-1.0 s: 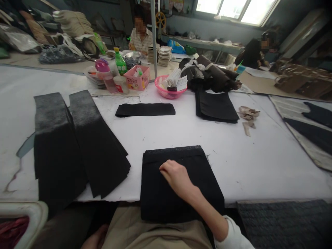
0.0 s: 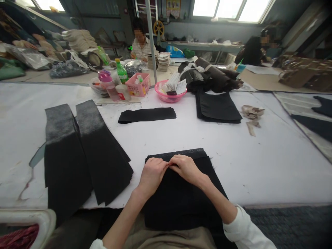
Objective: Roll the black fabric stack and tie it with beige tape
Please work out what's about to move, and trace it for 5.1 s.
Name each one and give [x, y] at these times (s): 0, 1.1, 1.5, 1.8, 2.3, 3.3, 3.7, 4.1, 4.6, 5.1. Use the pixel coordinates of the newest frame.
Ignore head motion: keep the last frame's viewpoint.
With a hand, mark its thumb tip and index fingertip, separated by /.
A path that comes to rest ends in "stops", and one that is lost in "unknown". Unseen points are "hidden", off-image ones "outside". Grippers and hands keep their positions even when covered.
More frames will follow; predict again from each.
left hand: [168, 166]/[169, 167] [155, 174]/[152, 179] [151, 171]/[150, 175] [150, 171]/[150, 172] [155, 179]/[157, 170] [153, 179]/[154, 171] [150, 173]/[152, 169] [147, 161]/[148, 158] stops
right hand: [171, 166]/[171, 167] [212, 159]/[213, 162] [209, 160]/[213, 162] [209, 159]/[214, 162] [211, 154]/[213, 157] [155, 161]/[154, 158] [154, 162]/[154, 158] [154, 162]/[153, 157] [150, 162]/[150, 157] [149, 162]/[150, 157]

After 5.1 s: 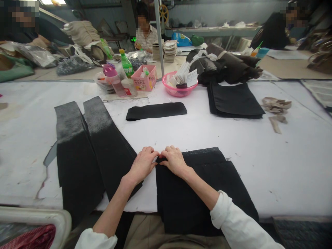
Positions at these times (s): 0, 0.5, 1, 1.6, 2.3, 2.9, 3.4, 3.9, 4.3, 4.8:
large folded black fabric panel: [203, 191] [202, 191] [202, 190] [203, 191] [200, 184] [193, 177] [188, 171] [200, 193] stops
left hand: [156, 162]/[159, 158] [157, 162]/[159, 158] [157, 157]/[159, 158] [158, 156]/[159, 156] [157, 157]/[155, 159] [158, 158]/[154, 159] [149, 152]/[152, 152] [158, 168]/[162, 162] stops

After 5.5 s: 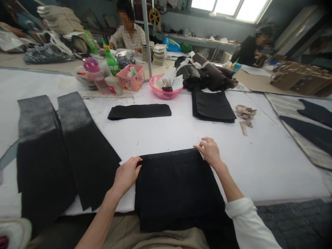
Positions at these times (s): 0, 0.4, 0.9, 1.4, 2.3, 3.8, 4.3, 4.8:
large folded black fabric panel: [177, 191] [178, 189] [178, 186] [178, 183] [178, 184] [179, 185] stops
right hand: [194, 146]/[198, 149] [150, 162]/[151, 155] [148, 161]/[151, 158] [150, 158]/[147, 159] [150, 159]/[146, 159] [149, 160]/[145, 159] [149, 160]/[146, 160] [155, 159]/[152, 158]

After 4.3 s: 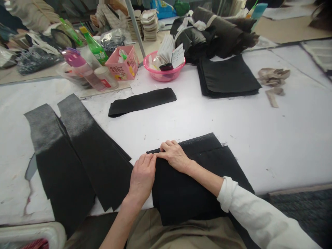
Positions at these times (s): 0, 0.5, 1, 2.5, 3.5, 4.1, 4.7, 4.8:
left hand: [151, 164]/[154, 155] [152, 165]/[156, 155] [153, 166]/[157, 155] [160, 160]/[171, 150] [172, 154]/[184, 147] [177, 152]/[190, 145] [186, 150]/[197, 143] [186, 149]/[198, 143]
right hand: [159, 155]/[156, 156] [166, 153]/[162, 153] [167, 153]/[163, 153] [185, 148]/[181, 148] [197, 144]/[192, 145] [204, 142]/[199, 142] [211, 140]/[205, 140] [212, 139]/[206, 140]

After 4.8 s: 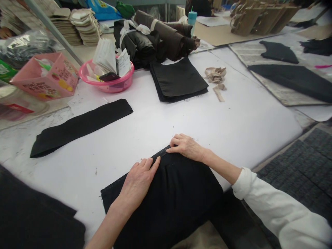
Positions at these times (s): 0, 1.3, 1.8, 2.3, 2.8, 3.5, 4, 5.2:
large folded black fabric panel: [164, 202] [166, 189] [163, 188] [163, 188] [162, 189] [165, 201] [164, 212] [158, 238]
left hand: [147, 171]/[159, 158] [164, 158]/[173, 148] [164, 158]/[173, 147] [165, 157]/[174, 146] [168, 155]/[176, 144] [131, 187]/[140, 170] [100, 216]/[107, 197] [130, 207]/[136, 208]
right hand: [172, 151]/[167, 152] [183, 143]/[179, 144] [180, 143]/[177, 144] [182, 143]/[178, 144] [185, 143]/[177, 143] [186, 147]/[176, 144] [187, 144]/[179, 141] [174, 181]/[175, 180]

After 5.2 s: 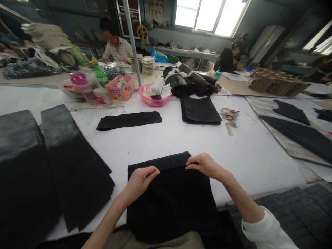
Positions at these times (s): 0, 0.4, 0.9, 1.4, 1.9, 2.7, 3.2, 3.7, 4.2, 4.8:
large folded black fabric panel: [170, 198] [169, 198] [169, 196] [167, 197] [166, 194] [166, 193] [165, 190] [166, 187] stops
left hand: [159, 171]/[159, 177] [142, 170]/[141, 173] [139, 167]/[139, 168] [137, 170]/[137, 168] [137, 170]/[136, 170] [135, 169]/[135, 170] [133, 165]/[135, 164] [132, 164]/[132, 167] [132, 166]/[135, 167] [133, 169]/[136, 168]
right hand: [187, 168]/[187, 169] [185, 158]/[185, 160] [186, 157]/[187, 157] [156, 159]/[156, 158] [146, 163]/[147, 160] [143, 163]/[145, 159] [144, 162]/[146, 162] [145, 161]/[145, 162] [145, 163]/[141, 163] [145, 163]/[141, 163]

